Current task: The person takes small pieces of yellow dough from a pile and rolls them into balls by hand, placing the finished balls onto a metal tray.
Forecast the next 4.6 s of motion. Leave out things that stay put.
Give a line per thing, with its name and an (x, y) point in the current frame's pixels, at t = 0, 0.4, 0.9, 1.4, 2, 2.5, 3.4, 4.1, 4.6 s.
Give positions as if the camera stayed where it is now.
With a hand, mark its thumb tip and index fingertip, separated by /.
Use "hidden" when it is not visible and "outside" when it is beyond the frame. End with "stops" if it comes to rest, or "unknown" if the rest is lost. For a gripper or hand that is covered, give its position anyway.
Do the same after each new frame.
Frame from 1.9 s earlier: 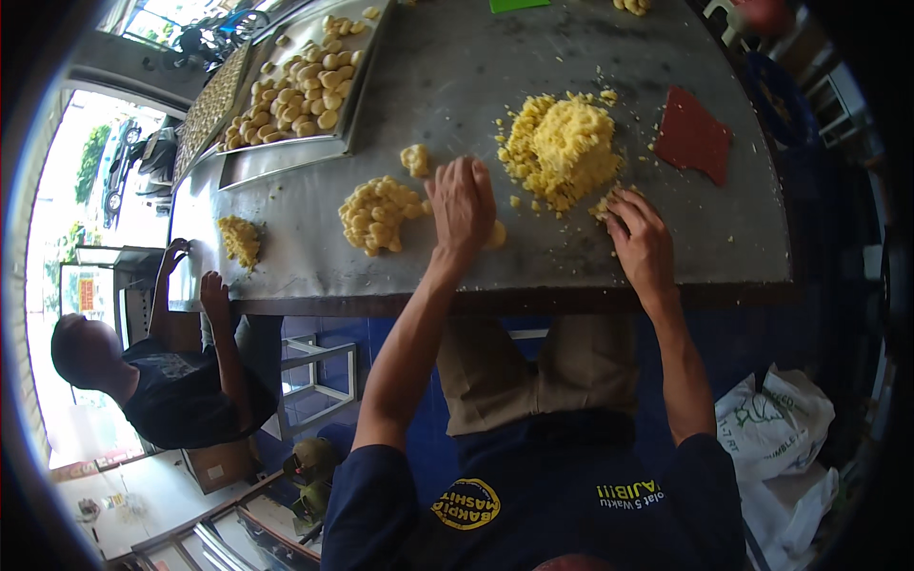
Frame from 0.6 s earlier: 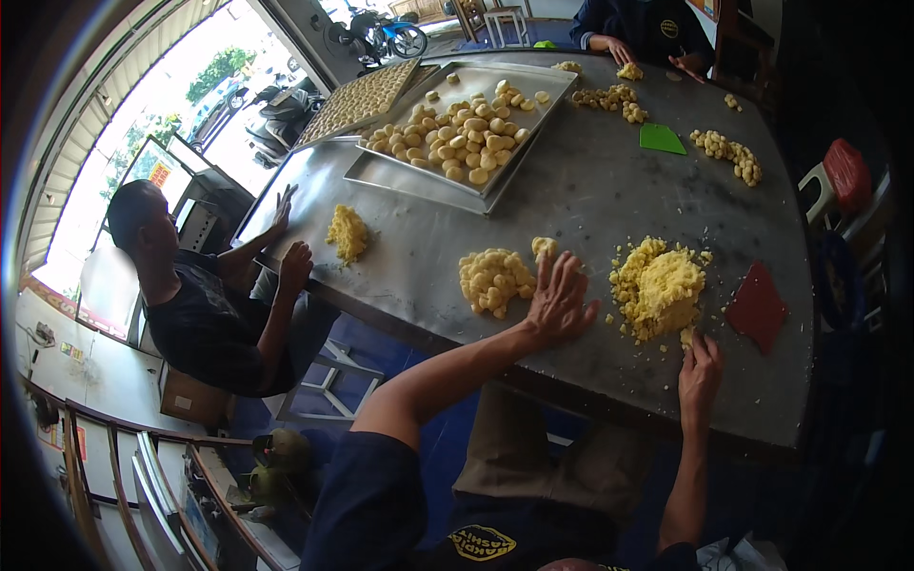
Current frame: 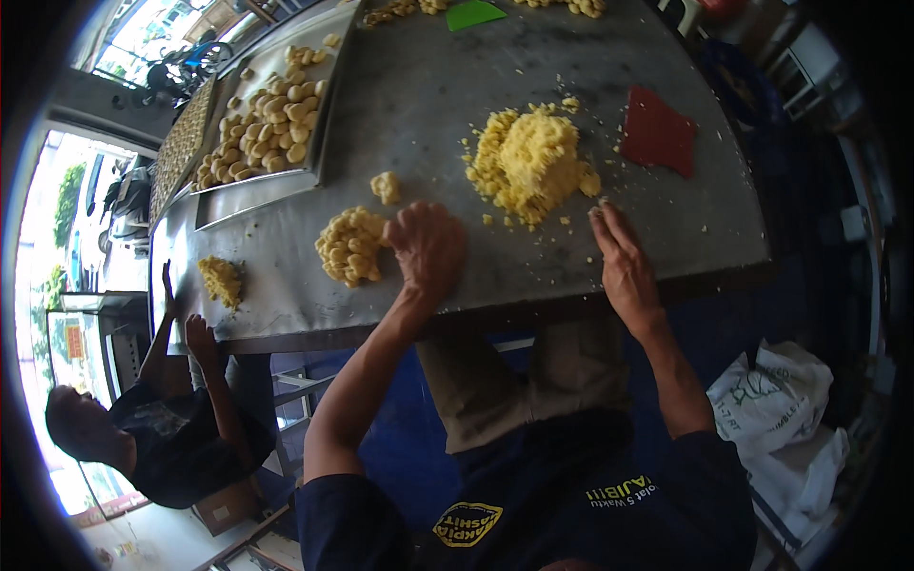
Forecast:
small clump of dough pieces: (386, 187) (386, 187) (386, 187) (386, 187) (386, 187) (386, 187) (386, 187) (389, 186) (416, 192)
round yellow dough piece: hidden (447, 264) (518, 247) (502, 257) (503, 268) (478, 239) (460, 260) hidden hidden
lump of crumbly yellow filling: (601, 204) (556, 220) (522, 234) (502, 249) hidden hidden hidden hidden hidden
left hand: (449, 229)/(436, 217) (435, 261)/(428, 250) (498, 240)/(509, 230) (513, 261)/(501, 243) (527, 261)/(515, 251) (481, 240)/(490, 238) (452, 192)/(444, 200) (385, 192)/(383, 171) (405, 193)/(399, 190)
right hand: (614, 242)/(597, 214) (568, 235)/(547, 226) (541, 259)/(530, 229) (512, 265)/(503, 248) (518, 238)/(511, 200) (552, 165)/(552, 136) (586, 220)/(575, 197) (587, 223)/(582, 190) (605, 217)/(591, 188)

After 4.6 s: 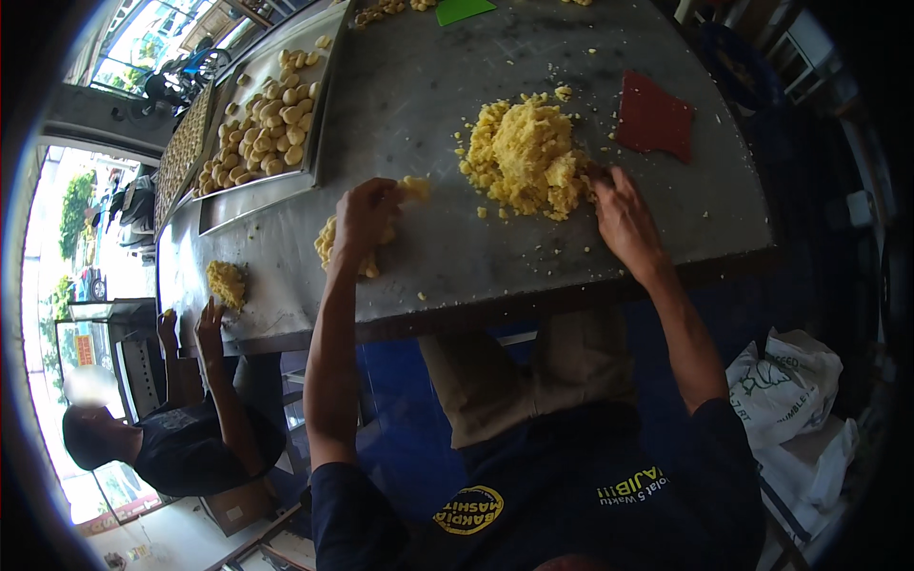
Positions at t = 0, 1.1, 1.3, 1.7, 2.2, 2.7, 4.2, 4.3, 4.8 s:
lump of crumbly yellow filling: (590, 174) (583, 247) (552, 241) (535, 263) (605, 158) (584, 226) hidden hidden hidden
left hand: (403, 190)/(398, 188) (445, 257)/(437, 241) (453, 211)/(433, 198) (466, 205)/(453, 187) (452, 215)/(438, 208) (461, 241)/(454, 236) (483, 224)/(506, 241) (468, 226)/(490, 231) (460, 238)/(455, 232)
right hand: (604, 206)/(588, 177) (603, 251)/(585, 239) (571, 251)/(559, 241) (555, 283)/(535, 269) (618, 169)/(599, 163) (592, 242)/(584, 212) (574, 181)/(571, 165) (582, 195)/(577, 181) (589, 212)/(589, 189)

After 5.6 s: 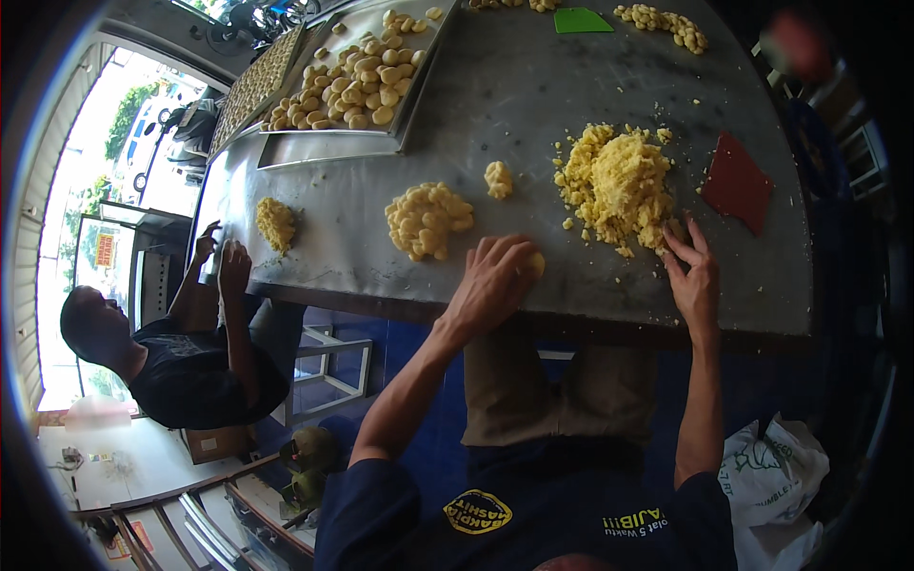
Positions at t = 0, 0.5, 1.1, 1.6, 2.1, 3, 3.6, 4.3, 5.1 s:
round yellow dough piece: hidden hidden hidden hidden (515, 255) (516, 250) (546, 263) (583, 279) hidden
lump of crumbly yellow filling: hidden hidden hidden (656, 252) (605, 276) (655, 264) (599, 257) hidden hidden
left hand: (522, 259)/(521, 244) (486, 176)/(495, 165) (501, 182)/(496, 176) (519, 263)/(515, 246) (542, 199)/(526, 175) (510, 248)/(503, 235) (588, 254)/(585, 241) (598, 288)/(594, 269) (541, 258)/(541, 263)
right hand: (667, 251)/(669, 222) (667, 242)/(658, 221) (664, 242)/(662, 221) (673, 282)/(661, 251) (624, 291)/(609, 278) (664, 289)/(652, 256) (608, 277)/(606, 250) (588, 278)/(586, 235) (656, 265)/(660, 236)

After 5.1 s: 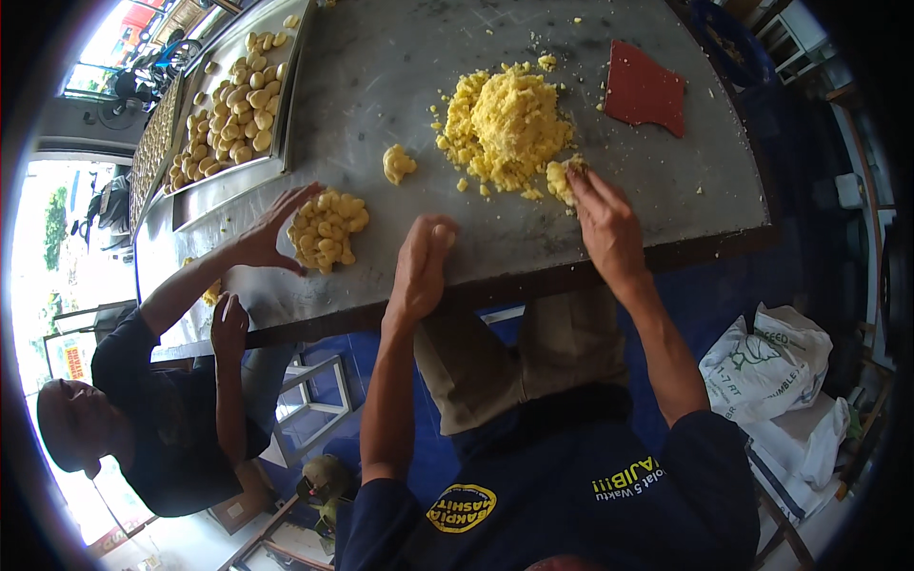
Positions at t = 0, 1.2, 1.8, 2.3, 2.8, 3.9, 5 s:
lump of crumbly yellow filling: (563, 178) (561, 174) (567, 176) (578, 182) (588, 185) (587, 138) (589, 132)
left hand: (447, 228)/(452, 233) (390, 244)/(389, 229) (401, 172)/(391, 162) (394, 152)/(393, 153) (375, 163)/(379, 164) (437, 174)/(416, 162) (432, 235)/(417, 222)
right hand: (577, 198)/(570, 167) (579, 195)/(572, 161) (580, 185)/(566, 156) (591, 193)/(578, 165) (595, 190)/(581, 169) (589, 135)/(581, 126) (598, 142)/(580, 133)

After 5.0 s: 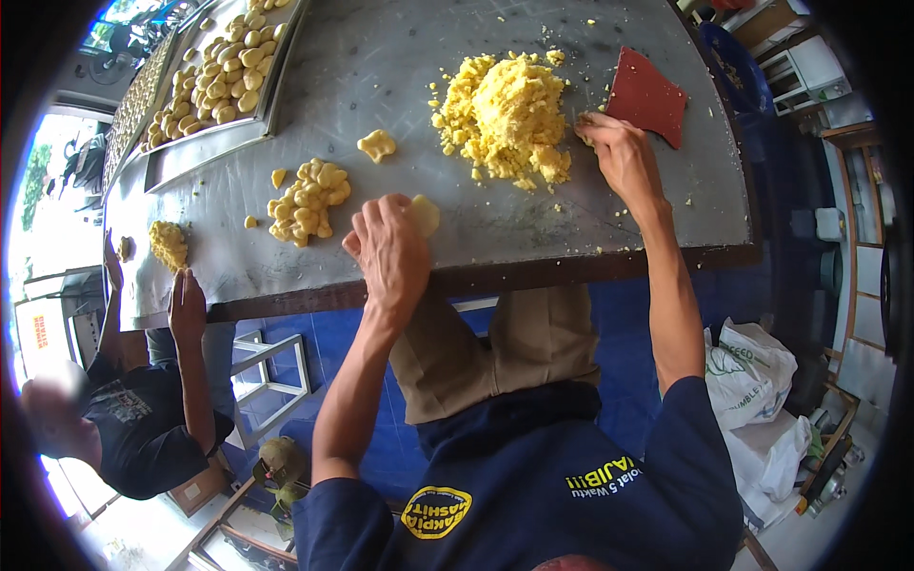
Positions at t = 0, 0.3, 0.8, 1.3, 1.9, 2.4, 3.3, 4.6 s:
small clump of dough pieces: (377, 146) (377, 146) (377, 146) (377, 146) (377, 146) (377, 146) (377, 146) (385, 120)
round yellow dough piece: (423, 216) (439, 218) (475, 209) (477, 219) hidden hidden (430, 206) hidden
lump of crumbly yellow filling: (586, 131) (591, 169) (478, 196) hidden hidden hidden hidden hidden
left hand: (413, 217)/(399, 202) (422, 204)/(423, 197) (492, 210)/(482, 197) (501, 228)/(485, 202) (462, 188)/(482, 201) (442, 197)/(437, 188) (418, 198)/(417, 181) (394, 129)/(389, 125)
right hand: (593, 142)/(577, 130) (597, 195)/(581, 163) (502, 216)/(488, 190) (494, 215)/(485, 189) (522, 129)/(540, 72) (549, 170)/(552, 148) (576, 153)/(571, 139) (574, 178)/(576, 137)

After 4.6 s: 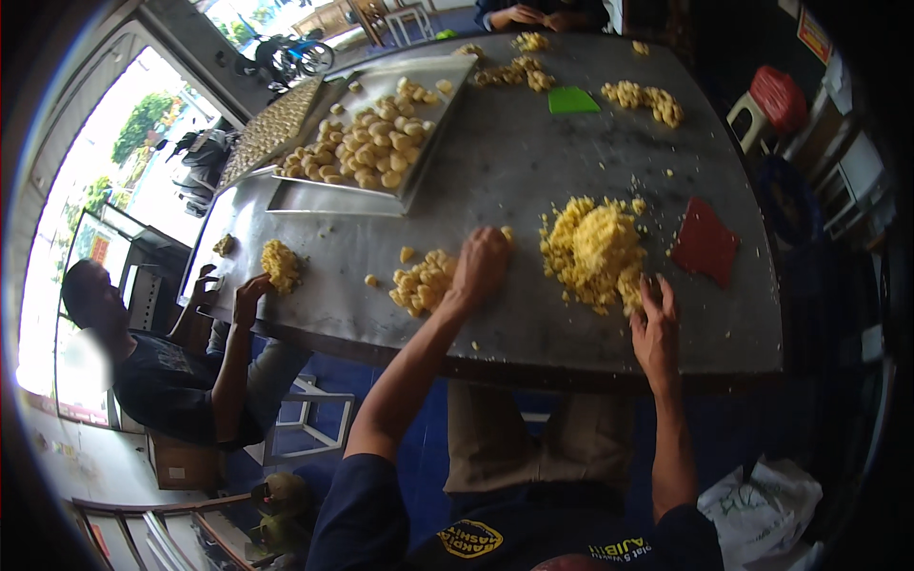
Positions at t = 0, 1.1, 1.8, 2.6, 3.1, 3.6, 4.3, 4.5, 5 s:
round yellow dough piece: hidden hidden hidden (539, 313) (570, 311) (576, 319) (550, 311) (543, 309) (534, 314)
lump of crumbly yellow filling: hidden (643, 300) (646, 299) (643, 311) (570, 304) hidden hidden hidden hidden
lump of crumbly yellow filling: hidden hidden hidden hidden hidden hidden (626, 283) (622, 303) (624, 297)
left hand: (506, 244)/(502, 239) (532, 275)/(518, 248) (543, 274)/(535, 252) (534, 298)/(532, 296) (571, 315)/(567, 306) (582, 326)/(573, 314) (562, 292)/(568, 306) (549, 310)/(547, 308) (524, 309)/(519, 302)
right hand: (638, 309)/(644, 275) (649, 308)/(645, 293) (666, 332)/(655, 310) (649, 320)/(644, 298) (577, 323)/(566, 306) (579, 323)/(575, 287) (627, 298)/(631, 265) (626, 318)/(628, 287) (631, 314)/(633, 289)

